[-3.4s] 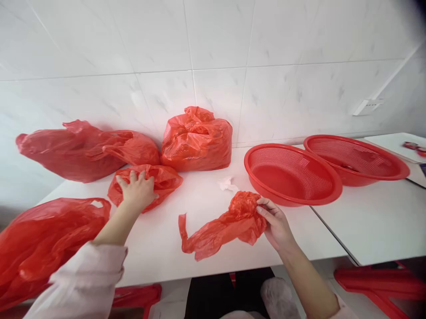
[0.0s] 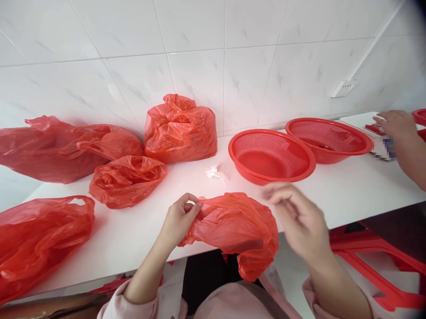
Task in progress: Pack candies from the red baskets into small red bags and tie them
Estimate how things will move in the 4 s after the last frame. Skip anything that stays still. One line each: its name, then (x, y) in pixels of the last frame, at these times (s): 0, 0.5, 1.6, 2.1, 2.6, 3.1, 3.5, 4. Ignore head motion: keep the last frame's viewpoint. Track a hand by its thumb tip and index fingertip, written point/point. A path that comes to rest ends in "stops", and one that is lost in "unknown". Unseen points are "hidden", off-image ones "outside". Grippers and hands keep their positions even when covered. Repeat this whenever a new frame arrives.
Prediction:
small red plastic bag: (234, 227) (222, 209) (219, 223) (258, 185) (233, 199) (206, 211) (206, 213) (213, 218)
red plastic basket: (328, 140) (328, 140) (375, 198) (335, 182) (304, 169) (278, 158) stops
red plastic basket: (272, 157) (272, 157) (272, 157) (279, 145) (329, 134) stops
left hand: (204, 202)/(200, 207) (175, 203)/(171, 198) (193, 195)/(189, 203) (262, 151)/(260, 153) (210, 173)/(204, 160) (183, 208)/(182, 196) (168, 221)/(172, 217) (173, 217)/(171, 210)
right hand: (271, 203)/(266, 206) (263, 212)/(250, 198) (334, 206)/(340, 192) unknown

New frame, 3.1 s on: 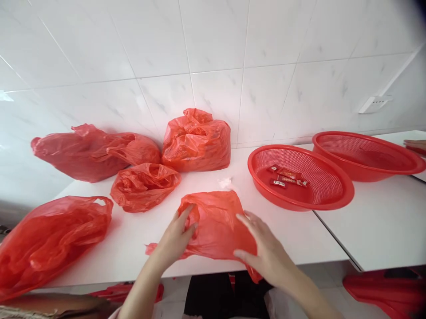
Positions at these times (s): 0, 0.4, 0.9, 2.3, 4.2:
small red plastic bag: (216, 226) (216, 228) (223, 235) (239, 266) (246, 237)
left hand: (194, 220)/(193, 207) (178, 231)/(181, 227) (183, 229)/(181, 221) (197, 242)/(194, 237) (199, 214)/(198, 215)
right hand: (245, 240)/(242, 215) (260, 209)/(253, 214) (266, 206)/(263, 216) (254, 225)/(251, 243) (285, 171)/(285, 167)

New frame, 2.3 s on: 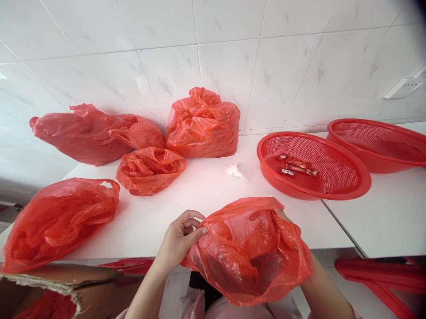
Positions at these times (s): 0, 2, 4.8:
small red plastic bag: (250, 251) (254, 223) (252, 221)
bunch of red wrapped candies: (296, 166) (291, 165) (286, 173)
left hand: (206, 227)/(202, 222) (206, 200)/(205, 200) (212, 198)/(211, 200)
right hand: (266, 213)/(261, 230) (296, 159)/(296, 156) (293, 182)/(287, 177)

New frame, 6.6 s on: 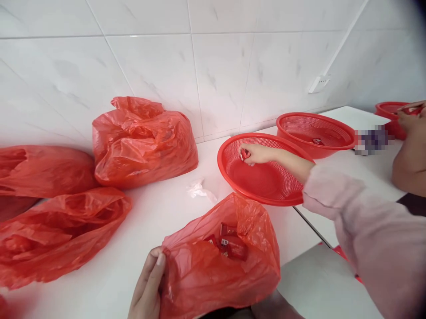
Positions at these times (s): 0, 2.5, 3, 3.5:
small red plastic bag: (221, 257) hidden (223, 245) outside
bunch of red wrapped candies: (230, 241) hidden (202, 235) hidden
open red bag of small bags: (60, 235) (60, 235) (49, 250) outside
left hand: (159, 259)/(161, 255) (206, 213)/(203, 195) (73, 230)/(70, 225) unknown

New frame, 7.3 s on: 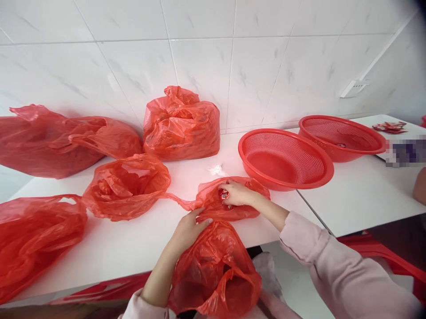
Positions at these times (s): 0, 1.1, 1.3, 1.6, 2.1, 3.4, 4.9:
small red plastic bag: (230, 198) (230, 198) (230, 198) (230, 198) (230, 198) (210, 165) (194, 161)
small red plastic bag: (214, 269) hidden hidden (219, 232) (218, 242) stops
bunch of red wrapped candies: (225, 195) (221, 189) (202, 225) (214, 223) (218, 231) stops
right hand: (224, 202)/(218, 190) (197, 206)/(204, 185) (193, 238)/(193, 221) (217, 242)/(205, 213) (225, 199)/(219, 187) (212, 204)/(209, 179) (197, 164)/(196, 160)

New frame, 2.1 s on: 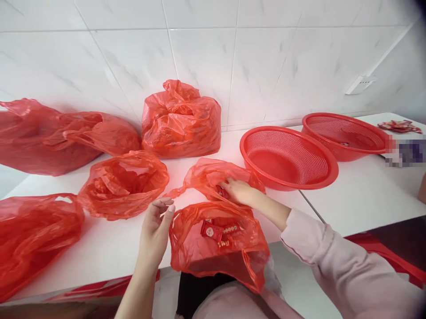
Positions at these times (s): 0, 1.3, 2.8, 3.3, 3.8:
small red plastic bag: (222, 182) (210, 164) (196, 160) (126, 153) (154, 212)
small red plastic bag: (220, 244) (220, 244) (220, 244) (219, 231) (219, 234)
left hand: (174, 204)/(171, 201) (201, 188)/(206, 183) (187, 169)/(183, 166) (142, 165)/(134, 154) (164, 176)/(173, 173)
right hand: (225, 197)/(220, 186) (212, 205)/(210, 180) (197, 163)/(196, 159) (211, 202)/(206, 202) (178, 212)/(166, 209)

